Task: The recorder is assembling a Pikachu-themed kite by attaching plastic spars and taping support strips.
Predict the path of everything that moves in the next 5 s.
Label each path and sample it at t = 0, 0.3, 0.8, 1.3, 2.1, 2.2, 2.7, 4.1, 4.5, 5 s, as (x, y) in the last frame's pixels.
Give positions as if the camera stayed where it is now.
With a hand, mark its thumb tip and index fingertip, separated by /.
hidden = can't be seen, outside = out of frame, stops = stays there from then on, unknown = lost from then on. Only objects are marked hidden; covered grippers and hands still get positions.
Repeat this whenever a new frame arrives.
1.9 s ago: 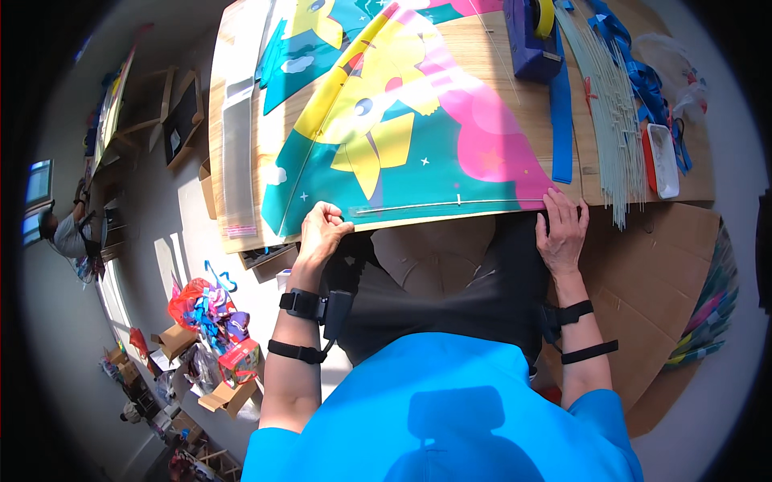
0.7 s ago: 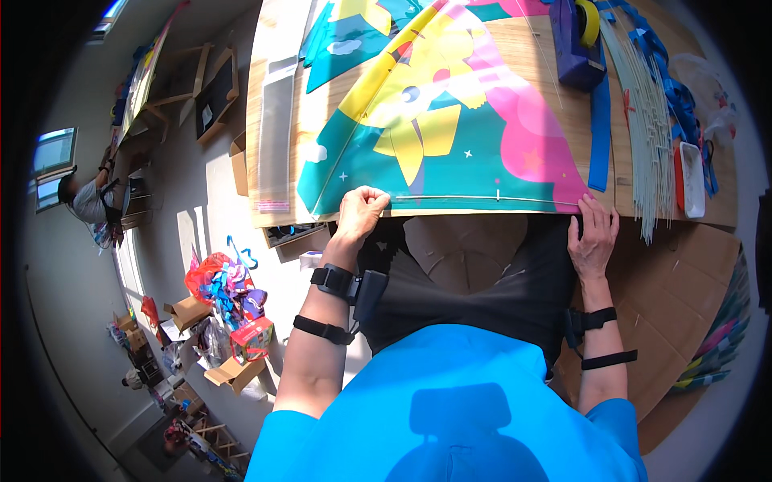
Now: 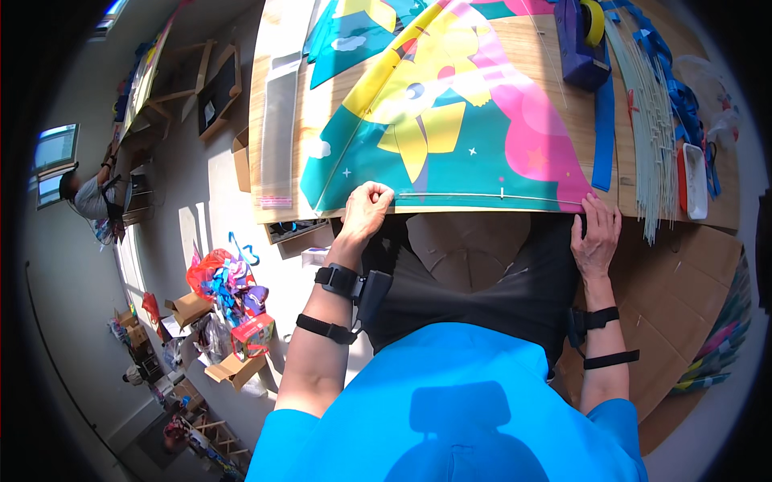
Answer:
thin white plastic spar: (486, 195) (486, 197) (491, 197) (492, 198) (488, 197) (487, 197) (482, 191) (496, 181) (495, 186) (492, 191)
left hand: (391, 193)/(387, 197) (391, 192)/(387, 198) (392, 194)/(387, 200) (392, 198)/(387, 202) (392, 197)/(385, 201) (391, 197)/(384, 202) (387, 197)/(370, 185) (413, 229)/(401, 196) (407, 232)/(394, 200) (405, 231)/(382, 194)

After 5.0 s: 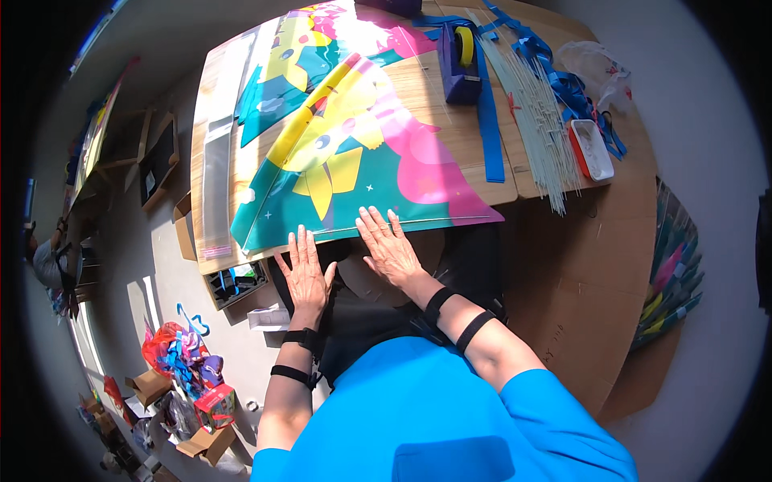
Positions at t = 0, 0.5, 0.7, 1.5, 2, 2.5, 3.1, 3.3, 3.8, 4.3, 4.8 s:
Pikachu kite sheet: (356, 157) (362, 158) (350, 159) (348, 149) (353, 145) (354, 143) (354, 140) (348, 142) (342, 150) stops
thin white plastic spar: (410, 222) (390, 222) (398, 222) (400, 214) (405, 206) (405, 206) (405, 206) (405, 206) (405, 206) (398, 213) (396, 211)
small piece of clear tape: hidden hidden hidden hidden hidden (477, 70) (477, 121) (471, 123) (407, 178) (398, 193) (397, 195)
left hand: (334, 264)/(308, 232) (333, 260)/(306, 228) (330, 255)/(303, 223) (385, 241)/(368, 198) (369, 248)/(367, 189) unknown
right hand: (368, 259)/(361, 219) (466, 226)/(471, 194) (483, 210)/(474, 186) (412, 211)/(410, 173) (488, 81)/(490, 88) (479, 68)/(485, 75) (476, 110)/(483, 116) (475, 123)/(469, 127) (410, 182)/(408, 185) (406, 193)/(403, 197) (402, 195)/(401, 200)

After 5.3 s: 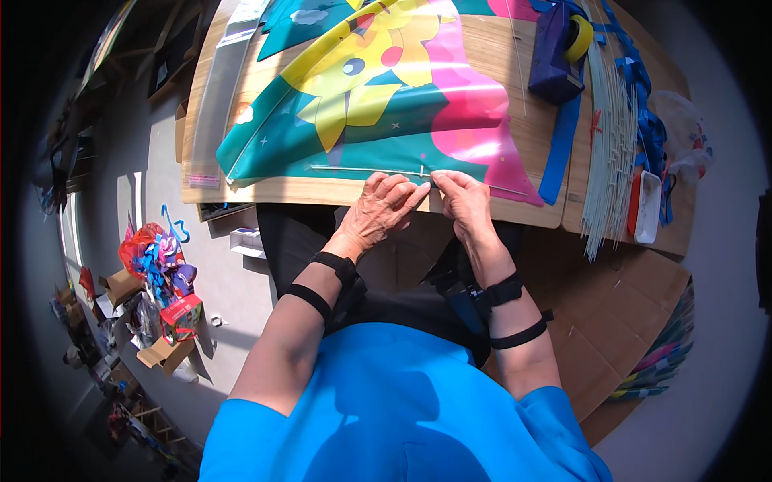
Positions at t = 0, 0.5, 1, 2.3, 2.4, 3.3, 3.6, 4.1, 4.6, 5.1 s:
Pikachu kite sheet: (380, 100) (379, 99) (383, 96) (393, 94) (392, 94) (394, 93) (394, 93) (394, 93) (396, 93) (385, 92)
small piece of clear tape: hidden hidden hidden hidden hidden hidden (563, 81) (564, 90) (565, 113) (544, 114)
left hand: (404, 213)/(430, 187) (411, 213)/(430, 186) (412, 220)/(426, 196) (414, 219)/(418, 164) (412, 219)/(415, 164) unknown
right hand: (435, 173)/(434, 177) (438, 175)/(448, 168) (437, 163)/(457, 158) (583, 86)/(579, 89) (583, 87)/(580, 92) (553, 72)/(560, 84) (569, 74)/(575, 83) (573, 90)/(575, 98) (568, 111)/(565, 110) (547, 113)/(550, 117)

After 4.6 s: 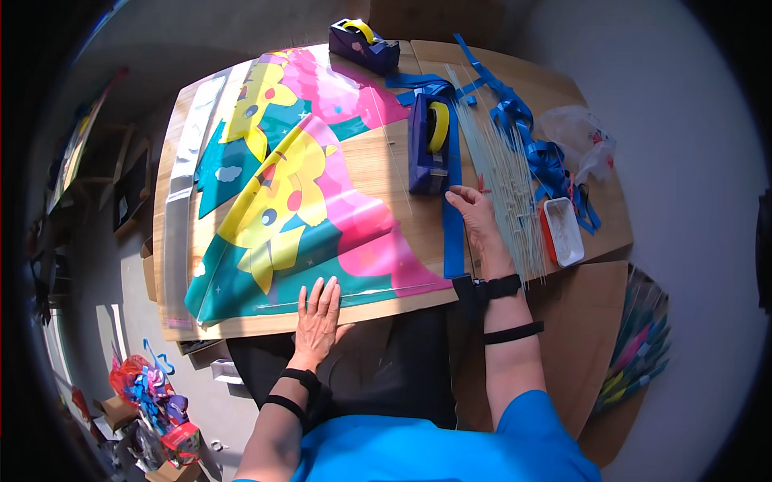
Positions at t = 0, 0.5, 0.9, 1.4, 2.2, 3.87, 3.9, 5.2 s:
Pikachu kite sheet: (308, 229) (298, 231) (297, 235) (296, 237) (296, 238) (300, 263) (301, 268) (344, 317)
small piece of clear tape: (448, 193) (434, 200) (353, 274) (337, 293) (339, 293) hidden hidden hidden
left hand: (348, 327)/(337, 286) (346, 325)/(335, 285) (335, 328)/(328, 303) (338, 332)/(329, 305) (338, 332)/(337, 303) (316, 331)/(317, 327) (317, 330)/(314, 330) (256, 332)/(255, 316)
right hand: (448, 191)/(448, 189) (435, 199)/(441, 200) (359, 279)/(358, 280) (340, 293)/(341, 295) (346, 286)/(349, 279) (387, 323)/(383, 319) (391, 323)/(387, 319) (532, 326)/(533, 326)

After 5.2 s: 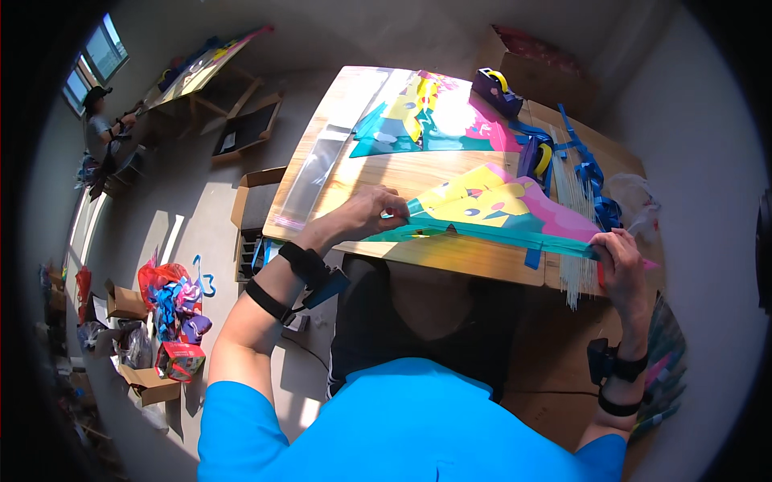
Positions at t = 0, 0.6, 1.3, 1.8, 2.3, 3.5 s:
Pikachu kite sheet: (495, 214) (522, 241) (579, 78) (497, 161) (437, 175) (443, 176)
left hand: (403, 226)/(408, 215) (395, 223)/(404, 222) (339, 189)/(375, 159) (285, 206)/(306, 189) (248, 176)/(275, 173) (425, 278)/(426, 239)
right hand: (598, 243)/(599, 243) (629, 291)/(631, 285) (739, 207)/(734, 203) (635, 196)/(632, 193) (586, 181)/(586, 180) (540, 255)/(544, 259)

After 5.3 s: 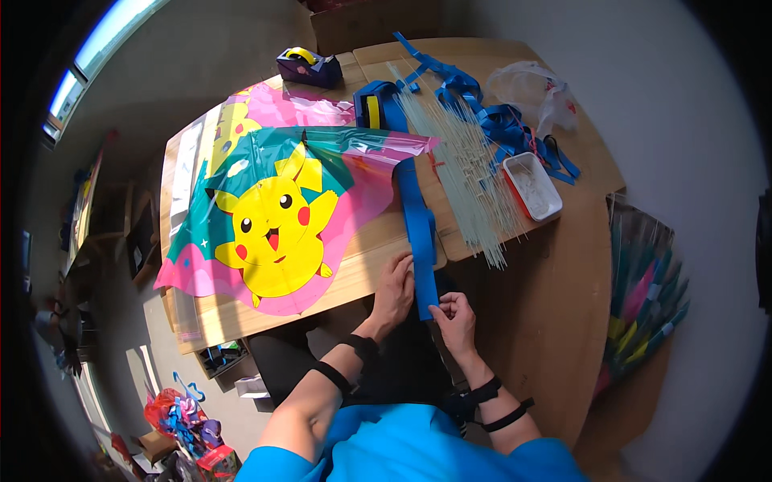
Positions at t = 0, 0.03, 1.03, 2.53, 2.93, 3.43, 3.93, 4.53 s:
blue ribbon strip: (419, 241) (415, 242) (397, 256) (393, 244) (397, 237) (408, 238) (408, 248) (394, 262)
bundle of blue ribbon strips: hidden hidden (424, 262) (413, 244) (415, 244) (419, 247) (423, 250) (415, 231)
left hand: (412, 271)/(414, 254) (411, 270)/(412, 257) (400, 296)/(414, 299) (405, 295)/(405, 290) (408, 286)/(404, 286) (403, 289)/(402, 282) (390, 270)/(400, 277) (377, 342)/(381, 349)
right hand: (428, 308)/(439, 301) (426, 306)/(437, 299) (410, 216)/(416, 217) (416, 289)/(421, 272) (411, 292)/(415, 295) (438, 270)/(419, 279) (415, 277)/(425, 267) (412, 238)/(412, 221)

